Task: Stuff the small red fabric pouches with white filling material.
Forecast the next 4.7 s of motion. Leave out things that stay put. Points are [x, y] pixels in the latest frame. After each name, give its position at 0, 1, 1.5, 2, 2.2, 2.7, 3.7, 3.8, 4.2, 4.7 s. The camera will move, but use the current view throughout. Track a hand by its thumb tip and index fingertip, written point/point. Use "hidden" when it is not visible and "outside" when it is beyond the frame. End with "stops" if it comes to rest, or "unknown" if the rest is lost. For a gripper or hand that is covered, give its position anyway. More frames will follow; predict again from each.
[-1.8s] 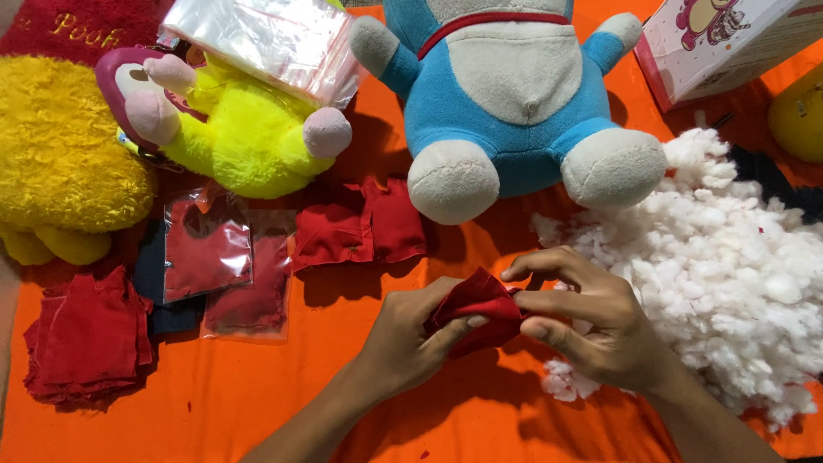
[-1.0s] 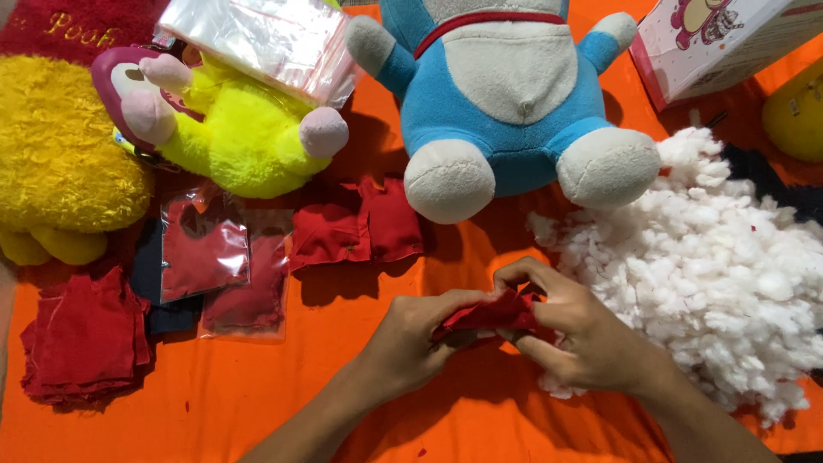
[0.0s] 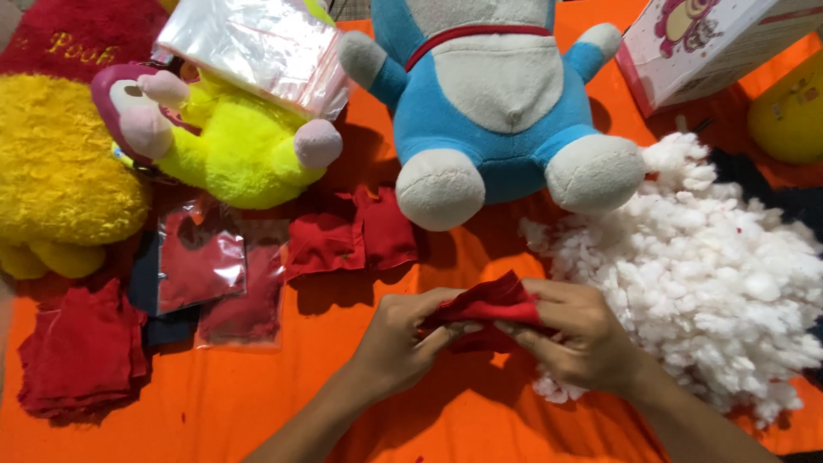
small red fabric pouch: [486, 313] [438, 264] [436, 277] [442, 281] [443, 281] [458, 300] [457, 302] [454, 303] [458, 305] [463, 306]
small tuft of white filling: hidden [495, 300] [503, 272] [509, 264] [509, 264] [510, 255] [473, 278] stops
tiny pinch of white filling: hidden hidden hidden hidden hidden hidden [513, 262] [516, 259] [504, 262] [488, 290]
left hand: [466, 322]/[475, 294] [430, 280]/[420, 275] [432, 290]/[422, 285] [435, 294]/[428, 288] [438, 296]/[427, 290] [463, 300]/[447, 283] [459, 295]/[452, 287] [456, 293]/[450, 288] [459, 297]/[449, 295] [467, 303]/[458, 289]
right hand: [505, 327]/[487, 313] [522, 293]/[502, 259] [509, 280]/[506, 261] [492, 300]/[499, 294] [507, 293]/[505, 280] [529, 270]/[527, 240] [529, 267]/[519, 256] [536, 264]/[527, 255] [520, 257]/[507, 258] [500, 278]/[489, 276]

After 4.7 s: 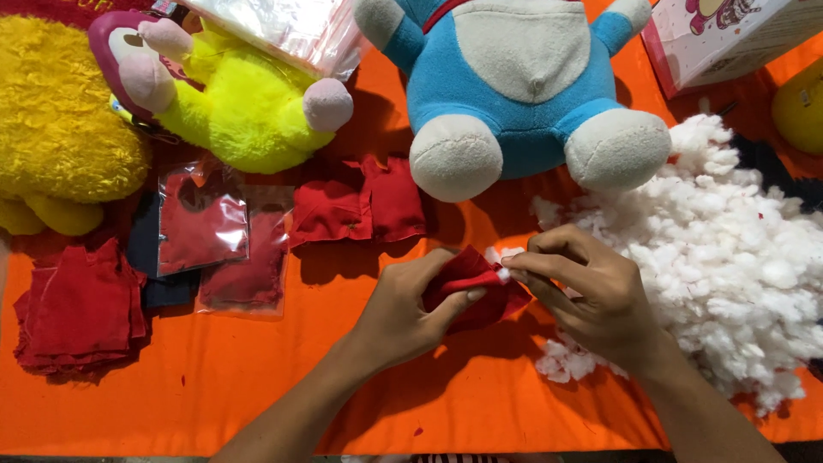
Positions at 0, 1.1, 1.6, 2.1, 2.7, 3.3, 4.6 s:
small red fabric pouch: [476, 289] [473, 300] [469, 298] [477, 286] [486, 297] [491, 303] [503, 323]
left hand: [480, 286]/[471, 272] [485, 301]/[481, 280] [483, 301]/[477, 276] [477, 282]/[476, 270] [470, 278]/[485, 269] [474, 293]/[487, 275] [491, 310]/[489, 297]
right hand: [517, 262]/[506, 260] [511, 294]/[490, 284] [501, 320]/[477, 292] [500, 307]/[494, 272] [497, 322]/[495, 291] [503, 329]/[492, 308] [493, 356]/[476, 343]

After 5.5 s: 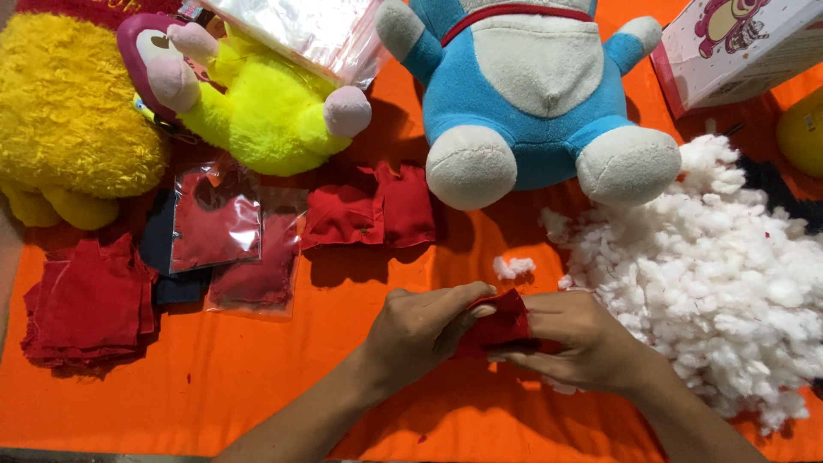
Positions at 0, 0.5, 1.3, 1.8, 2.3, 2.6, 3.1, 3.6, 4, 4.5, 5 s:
small red fabric pouch: [498, 325] [501, 328] [472, 263] [485, 282] [489, 285] [489, 286] [492, 290] [492, 288] [492, 285] [491, 285] [485, 290]
small tuft of white filling: [513, 268] [513, 268] hidden hidden [541, 253] [554, 244] [552, 258] [562, 245] [564, 230] [533, 265] hidden
left hand: [484, 311]/[484, 291] [494, 319]/[493, 302] [482, 284]/[460, 253] [486, 291]/[477, 270] [486, 291]/[479, 277] [489, 300]/[480, 275] [491, 302]/[487, 273] [491, 299]/[486, 273] [491, 297]/[483, 270] [490, 298]/[485, 267] [481, 296]/[486, 271]
right hand: [498, 359]/[486, 344] [509, 352]/[495, 348] [527, 283]/[516, 266] [519, 286]/[524, 267] [552, 255]/[535, 232] [554, 249]/[559, 225] [558, 265]/[527, 249] [570, 252]/[536, 226] [572, 240]/[544, 207] [537, 269]/[530, 260] [530, 287]/[508, 271]

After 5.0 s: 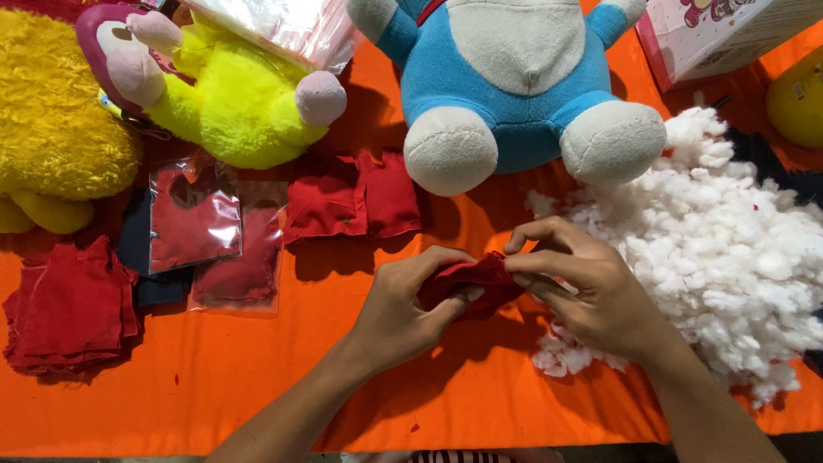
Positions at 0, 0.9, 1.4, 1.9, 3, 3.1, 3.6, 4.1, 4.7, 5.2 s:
small red fabric pouch: [476, 286] [476, 315] [484, 327] [489, 295] [479, 269] [479, 268] [474, 281] [473, 283] [475, 296] [474, 298]
small tuft of white filling: hidden hidden hidden hidden [545, 236] [540, 241] [525, 265] [503, 270] [495, 272] hidden
left hand: [471, 291]/[475, 266] [488, 310]/[480, 293] [487, 323]/[492, 293] [479, 311]/[491, 271] [475, 288]/[475, 264] [474, 289]/[474, 265] [474, 294]/[479, 269] [464, 302]/[483, 271] [467, 297]/[483, 276] [469, 298]/[492, 277]
right hand: [521, 280]/[498, 264] [491, 332]/[476, 324] [474, 346]/[499, 354] [502, 312]/[511, 303] [565, 251]/[549, 240] [563, 253]/[548, 235] [527, 278]/[533, 247] [512, 305]/[504, 274] [498, 303]/[493, 276] [501, 311]/[487, 292]

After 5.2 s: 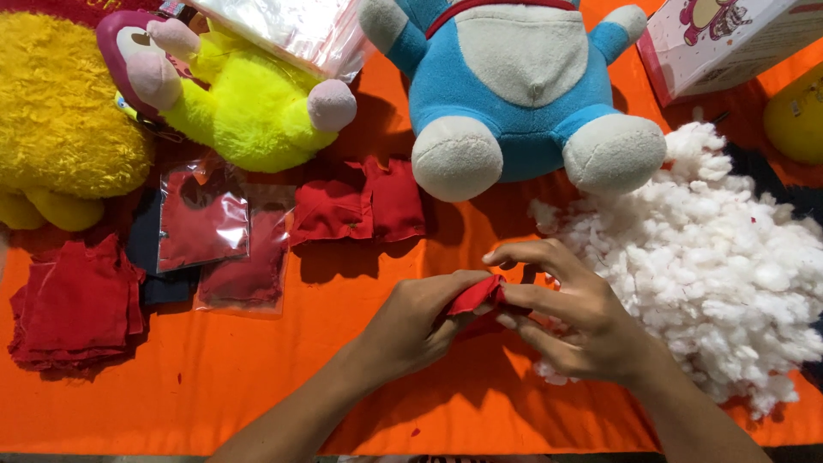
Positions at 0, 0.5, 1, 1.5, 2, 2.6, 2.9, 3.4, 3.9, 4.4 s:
small red fabric pouch: [478, 302] [486, 302] [484, 304] [492, 307] [502, 288] [505, 304] [506, 307] [487, 280] [487, 273] [486, 282]
left hand: [473, 302]/[496, 282] [488, 310]/[499, 285] [483, 321]/[498, 284] [488, 320]/[500, 288] [479, 301]/[492, 274] [490, 318]/[498, 299] [486, 316]/[494, 303] [470, 289]/[470, 279] [474, 285]/[469, 271] [477, 289]/[480, 269]
right hand: [504, 315]/[491, 296] [507, 305]/[508, 284] [516, 310]/[498, 312] [511, 323]/[524, 333] [528, 308]/[530, 320] [509, 318]/[525, 332] [497, 343]/[509, 348] [553, 305]/[522, 279] [552, 255]/[547, 220] [525, 272]/[521, 257]

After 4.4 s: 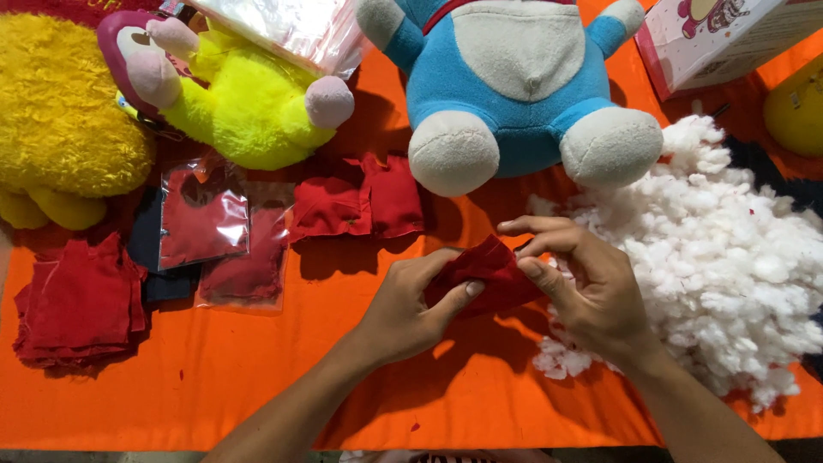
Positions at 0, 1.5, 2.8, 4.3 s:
small red fabric pouch: [486, 277] [491, 281] [499, 296] [495, 294]
left hand: [477, 284]/[480, 264] [475, 290]/[492, 260] [477, 309]/[496, 275] [484, 308]/[497, 278]
right hand: [525, 266]/[521, 251] [508, 291]/[509, 296] [508, 313]/[493, 305] [512, 314]/[505, 302]

